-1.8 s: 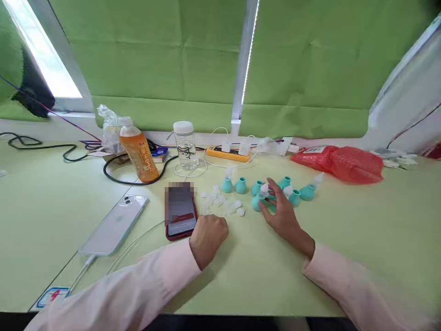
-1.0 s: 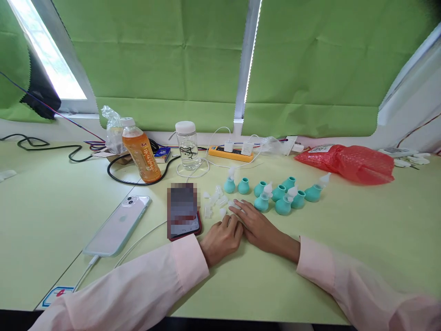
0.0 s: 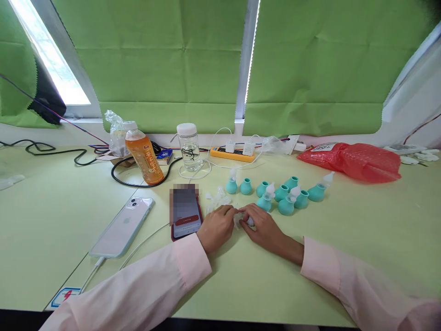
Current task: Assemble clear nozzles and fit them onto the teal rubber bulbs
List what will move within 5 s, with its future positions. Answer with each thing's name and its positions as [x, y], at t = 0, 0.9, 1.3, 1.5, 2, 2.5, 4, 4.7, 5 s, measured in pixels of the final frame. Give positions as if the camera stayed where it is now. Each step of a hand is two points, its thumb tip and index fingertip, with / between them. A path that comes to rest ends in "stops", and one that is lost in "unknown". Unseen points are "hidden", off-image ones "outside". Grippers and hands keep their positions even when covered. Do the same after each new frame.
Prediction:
clear plastic nozzle base: [240, 219] [243, 215] [241, 220] [243, 218] [249, 223] [249, 229] stops
left hand: [231, 217]/[238, 213] [232, 219]/[230, 221] [231, 218]/[229, 222] [231, 217]/[228, 222] [243, 221]/[247, 222] [249, 231]/[252, 228] [246, 232]/[250, 220] [249, 234]/[254, 225] [252, 236]/[254, 222]
right hand: [243, 220]/[240, 219] [249, 220]/[240, 217] [249, 223]/[245, 225] [248, 226]/[251, 225] [252, 220]/[260, 227] [251, 222]/[256, 231] [250, 230]/[253, 224] [250, 228]/[255, 229] [251, 230]/[257, 229]

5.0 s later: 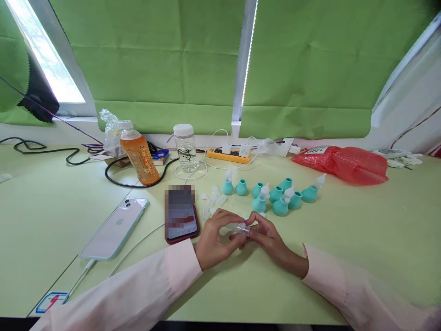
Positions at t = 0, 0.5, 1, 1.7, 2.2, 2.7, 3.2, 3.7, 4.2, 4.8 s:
teal rubber bulb: [294, 200] [294, 200] [294, 200] [314, 185] [252, 234] [242, 244] [252, 236] [249, 244] [250, 248] [254, 244]
clear plastic nozzle base: [243, 230] [242, 233] [240, 222] [235, 224] [229, 219] [226, 231] [234, 221] [231, 235] [232, 242] [234, 231]
left hand: [246, 236]/[248, 222] [250, 235]/[251, 232] [244, 230]/[241, 216] [237, 211]/[232, 217] [230, 205]/[230, 214] [229, 218]/[227, 216] [236, 217]/[241, 217] [233, 226]/[222, 240] [237, 233]/[224, 248] [246, 234]/[237, 234]
right hand: [246, 230]/[252, 229] [245, 238]/[248, 239] [306, 195]/[313, 183] [312, 192]/[319, 179] [250, 239]/[250, 228] [236, 251]/[234, 236] [241, 237]/[244, 228] [240, 246]/[240, 234] [238, 256]/[238, 247] [246, 252]/[245, 235]

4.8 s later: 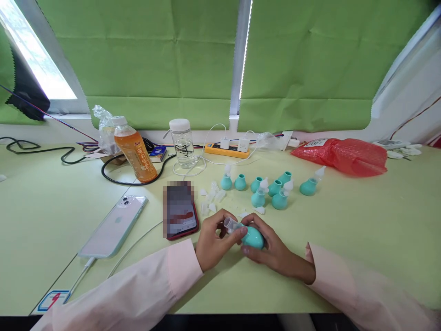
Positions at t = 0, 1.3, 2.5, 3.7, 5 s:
teal rubber bulb: [253, 238] [230, 237] [231, 244] [304, 199] [306, 201]
clear plastic nozzle base: [233, 226] [243, 228] [242, 234] [310, 191] [313, 191]
translucent white nozzle tip: [260, 210] [254, 223] [251, 231] [314, 185] [319, 186]
left hand: [245, 229]/[236, 229] [247, 237]/[241, 229] [247, 241]/[248, 237] [236, 226]/[234, 213] [229, 220]/[235, 221]
right hand: [245, 247]/[244, 230] [260, 227]/[257, 218] [256, 235]/[253, 231] [315, 181]/[318, 185] [225, 197]/[220, 193]

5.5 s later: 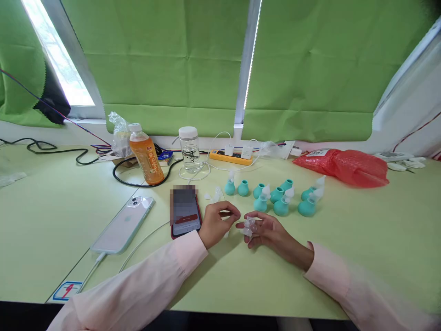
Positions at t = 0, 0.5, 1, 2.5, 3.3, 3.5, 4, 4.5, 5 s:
teal rubber bulb: [243, 188] [243, 188] [243, 188] [243, 188] [245, 206] [245, 211] [246, 224] [249, 239] [239, 243]
clear plastic nozzle base: [249, 227] [249, 225] [251, 227] [250, 227] [254, 238] [255, 239] [283, 231] [267, 228] [257, 239]
left hand: [239, 215]/[240, 218] [249, 224]/[244, 218] [248, 225]/[244, 211] [236, 233]/[239, 224] [245, 184]/[246, 186] [243, 187]/[246, 191] [249, 224]/[251, 217] [258, 245]/[261, 236] [252, 249]/[250, 246]
right hand: [252, 230]/[246, 222] [252, 226]/[248, 221] [253, 225]/[249, 224] [252, 225]/[247, 223] [253, 236]/[246, 232] [253, 239]/[247, 233] [286, 237]/[275, 225] [270, 232]/[265, 224] [260, 245]/[254, 235]

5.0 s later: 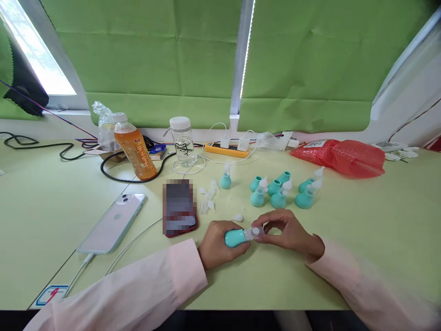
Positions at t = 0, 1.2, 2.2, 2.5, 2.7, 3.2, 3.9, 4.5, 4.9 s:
teal rubber bulb: [234, 238] [236, 241] [230, 235] [230, 235] [230, 237] [235, 257] [232, 236] [212, 173] [212, 173]
clear plastic nozzle base: [254, 234] [250, 235] [244, 227] [244, 227] [244, 228] [242, 254] [242, 228] [217, 161] [210, 165]
translucent white nozzle tip: hidden hidden [257, 220] [253, 223] [251, 223] [247, 251] [248, 224] [220, 148] [211, 159]
left hand: [248, 244]/[246, 240] [246, 245]/[245, 243] [245, 235]/[241, 232] [246, 235]/[243, 233] [245, 236]/[244, 236] [249, 248]/[245, 253] [247, 235]/[244, 237] [223, 165]/[223, 167] [213, 169]/[212, 158]
right hand: [256, 240]/[250, 230] [249, 244]/[244, 244] [258, 217]/[260, 219] [256, 222]/[263, 224] [255, 223]/[262, 225] [241, 255]/[255, 248] [253, 227]/[261, 229] [246, 239]/[247, 240] [243, 247]/[245, 249]

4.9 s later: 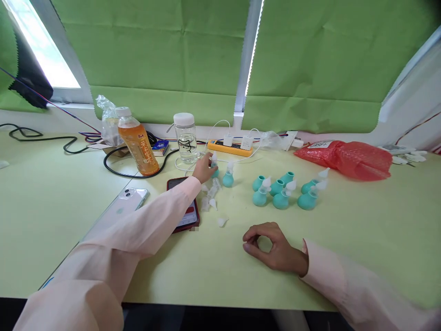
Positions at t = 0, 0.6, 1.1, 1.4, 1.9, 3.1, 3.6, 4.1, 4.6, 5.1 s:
clear plastic nozzle base: [213, 202] [224, 217] [236, 233] [245, 244] [235, 227] [237, 231] [238, 228] [243, 233] [244, 234] [249, 226]
left hand: [215, 167]/[215, 156] [214, 199]/[222, 195] [214, 211]/[219, 202] [249, 256]/[251, 233] [240, 237]/[240, 217] [243, 241]/[240, 219] [243, 239]/[241, 216] [249, 244]/[246, 221] [250, 246]/[247, 222] [239, 217]/[241, 201]
right hand: [245, 246]/[247, 248] [245, 225]/[234, 213] [249, 215]/[240, 212] [250, 213]/[241, 210] [251, 232]/[248, 231] [249, 237]/[242, 236] [253, 231]/[253, 222] [243, 237]/[244, 245] [246, 238]/[248, 250] [247, 232]/[242, 220]

